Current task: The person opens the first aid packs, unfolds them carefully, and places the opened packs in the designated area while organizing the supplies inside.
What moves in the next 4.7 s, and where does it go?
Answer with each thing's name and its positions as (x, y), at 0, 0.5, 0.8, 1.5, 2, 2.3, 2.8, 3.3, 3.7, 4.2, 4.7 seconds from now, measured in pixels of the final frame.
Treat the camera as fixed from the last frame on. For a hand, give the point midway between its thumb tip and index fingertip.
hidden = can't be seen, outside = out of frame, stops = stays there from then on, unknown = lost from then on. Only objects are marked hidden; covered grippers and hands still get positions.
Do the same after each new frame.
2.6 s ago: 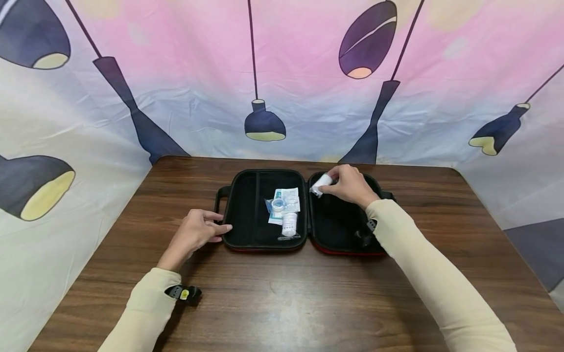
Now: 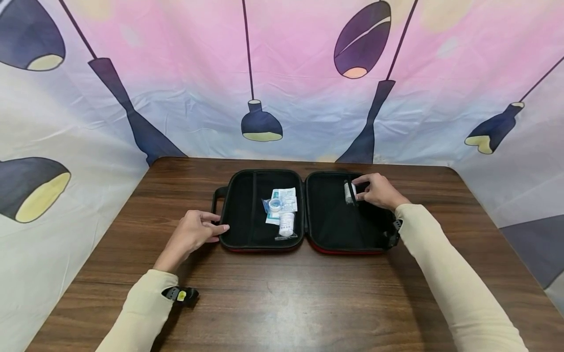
thick wrapped bandage roll: (286, 224) (286, 224) (286, 224) (286, 224) (286, 224) (286, 224) (286, 224) (286, 224) (291, 214) (315, 204) (345, 206)
right hand: (349, 190) (350, 191) (348, 191) (352, 186) (329, 200) (309, 209) (284, 218) (279, 223) (285, 214) (310, 204) (341, 206)

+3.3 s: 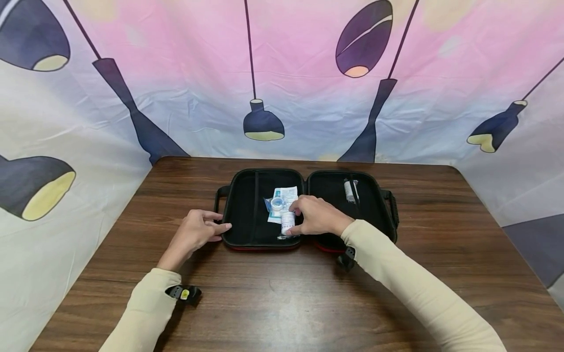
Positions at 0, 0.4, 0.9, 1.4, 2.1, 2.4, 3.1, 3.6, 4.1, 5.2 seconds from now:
thick wrapped bandage roll: (288, 223) (293, 213) (317, 203) (347, 205) (371, 208) (367, 207) (361, 207) (359, 207) (356, 207) (351, 205)
right hand: (281, 222) (287, 213) (312, 203) (342, 205) (368, 207) (365, 206) (357, 207) (358, 207) (358, 207) (355, 201)

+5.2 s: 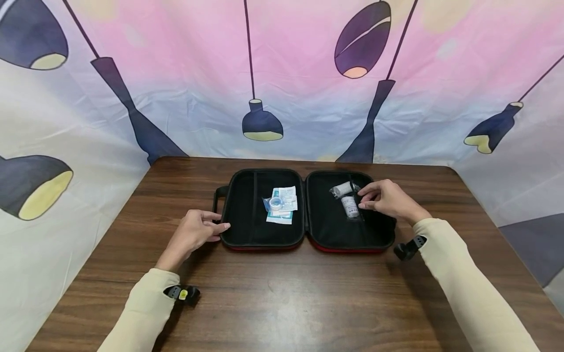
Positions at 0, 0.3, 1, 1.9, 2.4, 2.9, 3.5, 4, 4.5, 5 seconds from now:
tape roll in clear wrapper: (276, 203) (276, 203) (276, 203) (276, 203) (276, 203) (284, 199) (309, 198) (342, 203) (369, 211) (373, 217)
right hand: (353, 201) (339, 200) (290, 200) (270, 200) (269, 204) (275, 198) (304, 200) (337, 204) (365, 213) (368, 220)

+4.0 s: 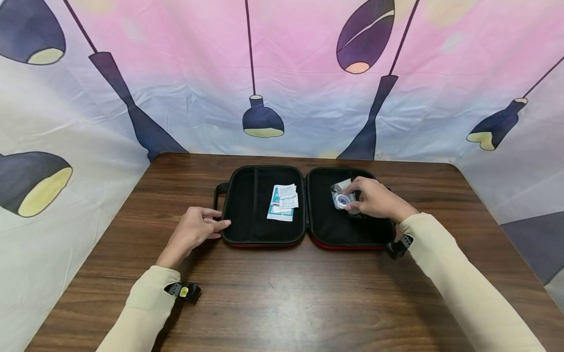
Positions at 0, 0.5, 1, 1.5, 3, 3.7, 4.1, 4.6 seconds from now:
tape roll in clear wrapper: (343, 200) (370, 209) (374, 215) (364, 217) (356, 218) stops
left hand: (218, 218) (218, 218) (219, 218) (218, 218) (218, 217) (214, 218) (219, 208) (244, 198)
right hand: (338, 201) (367, 210) (369, 218) (360, 218) (360, 215) (371, 203) (378, 202) (378, 205)

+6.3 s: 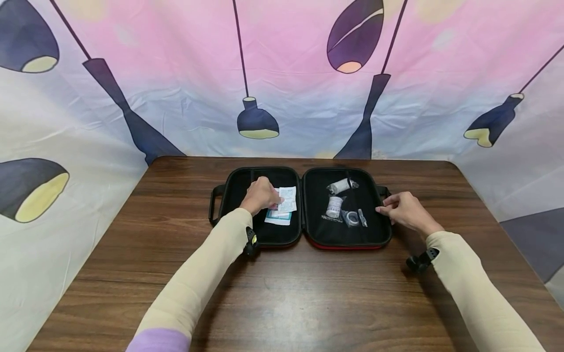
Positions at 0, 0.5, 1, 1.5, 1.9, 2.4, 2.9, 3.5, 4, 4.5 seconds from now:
small white wipe packet: (286, 196) (286, 195) (288, 193) (288, 192) (283, 186) (258, 180) (241, 184) (247, 191) (252, 192) (252, 192)
left hand: (273, 201) (271, 195) (277, 191) (277, 189) (269, 178) (242, 173) (226, 177) (232, 184) stops

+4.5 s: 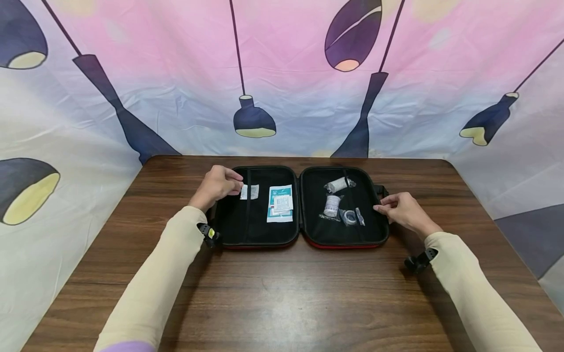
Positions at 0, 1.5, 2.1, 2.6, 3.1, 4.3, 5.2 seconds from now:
small white wipe packet: (283, 203) (285, 204) (284, 205) (273, 198) (250, 195) (247, 203) (252, 204)
left hand: (233, 184) (273, 204) (269, 199) (258, 189) (235, 186) (233, 194) (234, 194)

